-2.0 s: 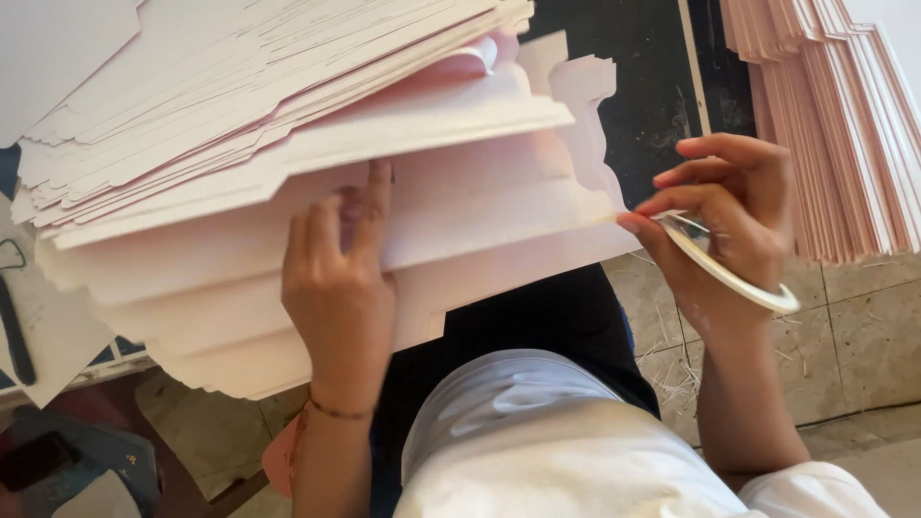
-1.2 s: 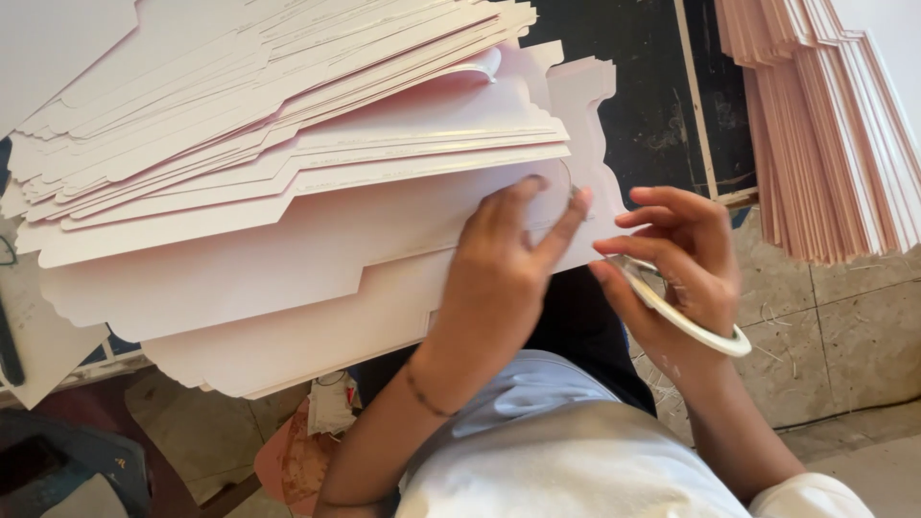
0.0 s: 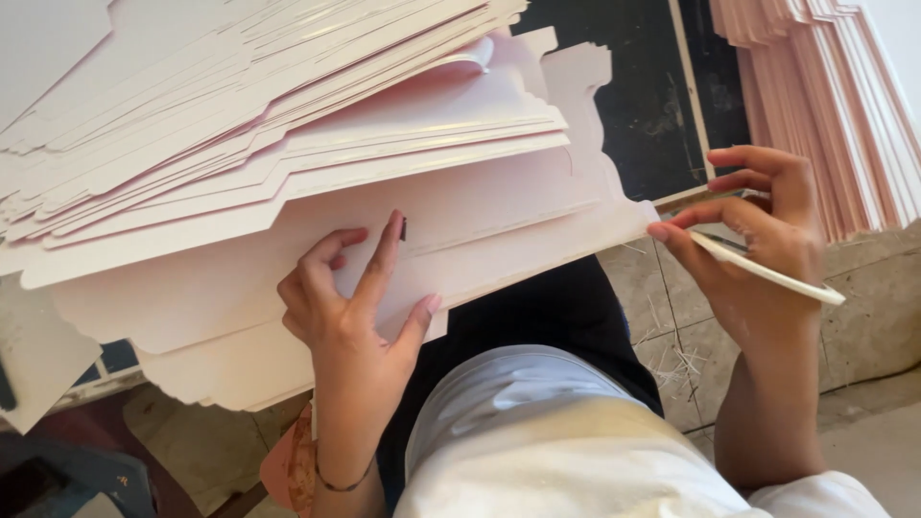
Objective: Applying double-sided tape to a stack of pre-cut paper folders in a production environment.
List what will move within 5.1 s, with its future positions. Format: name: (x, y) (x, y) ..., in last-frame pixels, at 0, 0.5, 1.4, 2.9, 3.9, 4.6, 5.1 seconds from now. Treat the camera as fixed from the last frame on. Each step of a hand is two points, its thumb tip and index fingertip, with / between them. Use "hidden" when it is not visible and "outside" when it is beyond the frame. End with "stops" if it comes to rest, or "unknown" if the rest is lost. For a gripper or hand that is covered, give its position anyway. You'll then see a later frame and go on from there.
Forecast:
white double-sided tape roll: (763, 266) (762, 255) (748, 252) (540, 336) (777, 264) (704, 249) (693, 265)
small metal blade: (403, 229) (488, 202) (413, 182) (378, 220) (525, 216) (535, 202) (542, 192)
pale pink paper folder: (360, 273) (360, 273) (354, 246) (321, 193) (321, 193) hidden hidden
left hand: (432, 298)/(401, 220) (505, 274)/(488, 193) (344, 260)/(421, 184) (436, 297)/(369, 212) (551, 284)/(525, 207) (473, 251)/(507, 207) (501, 230)/(551, 190)
right hand: (648, 229)/(675, 222) (645, 214)/(675, 210) (632, 215)/(658, 205) (437, 305)/(447, 304) (663, 217)/(689, 214) (616, 199)/(618, 204) (609, 205)/(613, 208)

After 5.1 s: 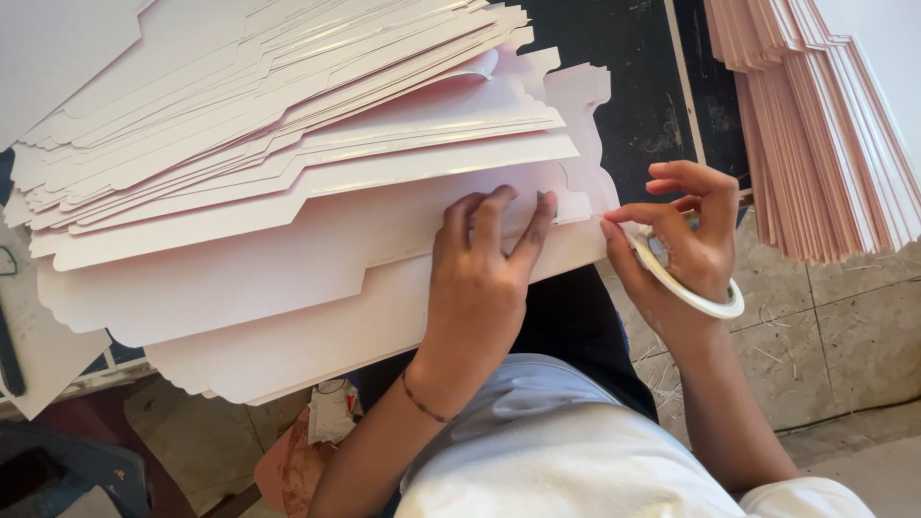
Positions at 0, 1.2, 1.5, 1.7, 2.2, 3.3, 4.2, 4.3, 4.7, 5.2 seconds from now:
white double-sided tape roll: (686, 275) (689, 317) (616, 320) (610, 320) (618, 319) (621, 325) (522, 337) (525, 341) (751, 270) (736, 270)
small metal blade: (541, 199) (531, 213) (457, 245) (451, 248) (457, 224) (460, 216) (387, 227) (386, 225) (380, 229) (513, 196)
left hand: (500, 234)/(550, 198) (526, 246)/(534, 201) (454, 252)/(454, 231) (453, 250)/(451, 239) (459, 281)/(461, 242) (475, 270)/(473, 221) (420, 299)/(377, 218) (425, 295)/(375, 216) (419, 297)/(376, 223) (540, 272)/(512, 182)
right hand: (606, 214)/(610, 217) (607, 259)/(611, 247) (530, 274)/(529, 266) (535, 269)/(534, 264) (536, 270)/(542, 262) (539, 276)/(543, 270) (432, 303)/(441, 302) (432, 307)/(438, 301) (644, 234)/(668, 225) (637, 232)/(662, 234)

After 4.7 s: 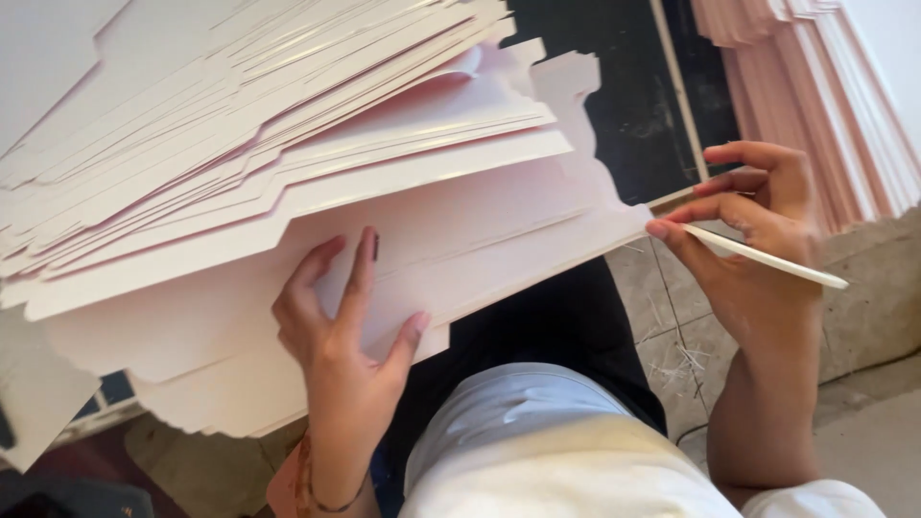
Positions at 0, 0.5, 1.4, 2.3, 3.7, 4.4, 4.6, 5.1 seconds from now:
white double-sided tape roll: (761, 255) (745, 255) (701, 273) (689, 328) (747, 252) (703, 252) (697, 263) (689, 258)
small metal blade: (376, 246) (510, 199) (560, 208) hidden (483, 217) (484, 220) stops
pale pink paper folder: hidden hidden (357, 297) (355, 295) (355, 295) (306, 228) (310, 222) (306, 205)
left hand: (422, 311)/(372, 241) (544, 273)/(509, 185) (535, 257)/(569, 211) (457, 273)/(493, 209) (516, 286)/(482, 206) (434, 249)/(466, 208) (501, 239)/(523, 206) (442, 268)/(476, 212)
right hand: (648, 226)/(672, 215) (639, 224)/(666, 225) (611, 220)/(612, 225) (586, 276)/(592, 261) (641, 221)/(669, 219) (610, 206)/(619, 205) (607, 209)/(611, 212) (605, 208)/(607, 209)

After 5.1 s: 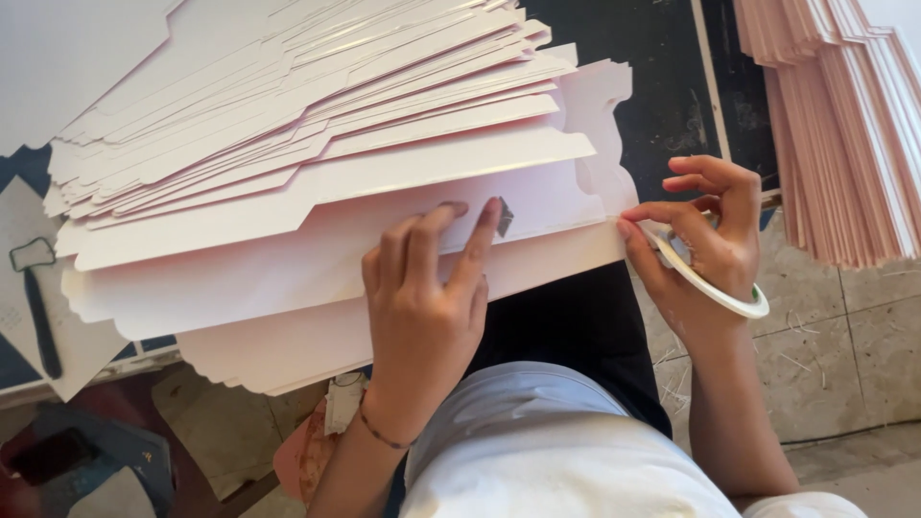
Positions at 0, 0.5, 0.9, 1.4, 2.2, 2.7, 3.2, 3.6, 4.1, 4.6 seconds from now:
white double-sided tape roll: (704, 272) (706, 276) (703, 274) (706, 280) (703, 279) (704, 282) (706, 286) (740, 324) (552, 337) (774, 275)
small metal blade: (504, 217) (503, 198) (504, 207) (506, 247) (477, 281) (478, 286) (577, 207) (588, 206) (413, 236) (411, 232)
left hand: (458, 256)/(495, 203) (494, 241)/(522, 187) (505, 217)/(503, 197) (524, 256)/(512, 236) (472, 283)/(461, 258) (513, 330)/(494, 277) (606, 267)/(587, 206) (608, 267)/(598, 202) (440, 300)/(408, 223) (445, 304)/(411, 220)
right hand: (624, 215)/(627, 215) (623, 217)/(630, 216) (623, 219)/(629, 216) (621, 223)/(629, 219) (617, 221)/(629, 216) (618, 220)/(627, 217) (623, 219)/(626, 219) (666, 252)/(675, 242) (457, 307)/(461, 308) (650, 241)/(681, 228)

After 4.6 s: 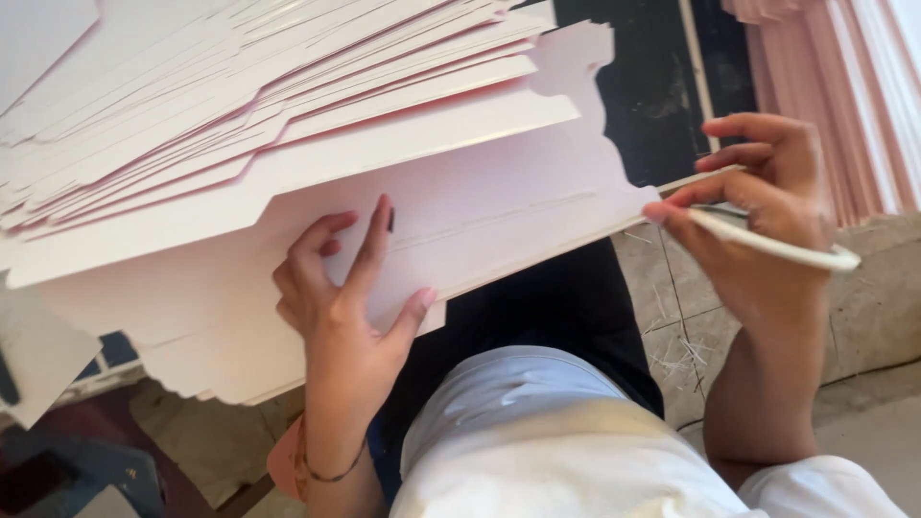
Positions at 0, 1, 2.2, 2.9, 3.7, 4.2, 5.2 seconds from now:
white double-sided tape roll: (771, 240) (717, 221) (546, 325) (758, 234) (709, 232) (691, 271) (547, 326)
small metal blade: (390, 220) hidden (378, 221) (485, 176) (532, 176) (566, 175) (393, 218)
pale pink paper folder: (345, 266) (320, 204) (321, 169) (321, 169) hidden hidden hidden
pale pink paper folder: hidden (352, 275) (359, 263) (359, 263) (312, 166) stops
left hand: (431, 294)/(389, 207) (388, 202)/(433, 151) (439, 289)/(372, 207) (526, 262)/(486, 161) (483, 243)/(523, 197) (548, 216)/(577, 174) (443, 284)/(384, 205)
right hand: (641, 213)/(672, 197) (616, 173)/(633, 173) (445, 292)/(452, 291) (641, 204)/(673, 198) (618, 182)/(621, 185) (616, 197)/(613, 198) (451, 298)/(447, 289)

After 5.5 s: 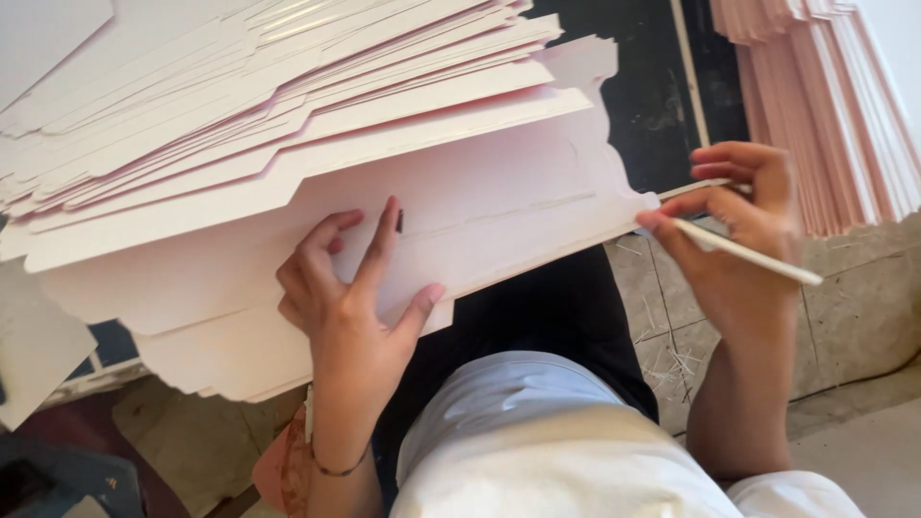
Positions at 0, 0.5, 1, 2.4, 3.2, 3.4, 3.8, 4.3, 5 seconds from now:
white double-sided tape roll: (744, 250) (748, 236) (717, 226) (558, 322) (782, 248) (791, 241) (710, 218) (708, 277) (552, 315)
small metal blade: (400, 220) (548, 170) (389, 153) (394, 222) (572, 185) (433, 186) (503, 176) (592, 163) (397, 223)
pale pink paper folder: (360, 256) (360, 256) (317, 171) (319, 166) (319, 166) hidden hidden hidden hidden
pale pink paper folder: hidden hidden (360, 264) (366, 263) (366, 263) (367, 251) (324, 190) (329, 166) (329, 166)
left hand: (438, 291)/(398, 207) (567, 246)/(545, 155) (331, 203)/(377, 141) (438, 287)/(389, 207) (588, 267)/(575, 167) (391, 257)/(425, 175) (465, 196)/(490, 165) (568, 203)/(602, 159) (443, 287)/(391, 210)
right hand: (638, 213)/(663, 211) (643, 212)/(669, 205) (611, 179)/(633, 178) (462, 289)/(466, 263) (668, 195)/(699, 201) (675, 200)/(704, 189) (624, 175)/(636, 171) (623, 215)/(633, 216) (453, 291)/(460, 289)

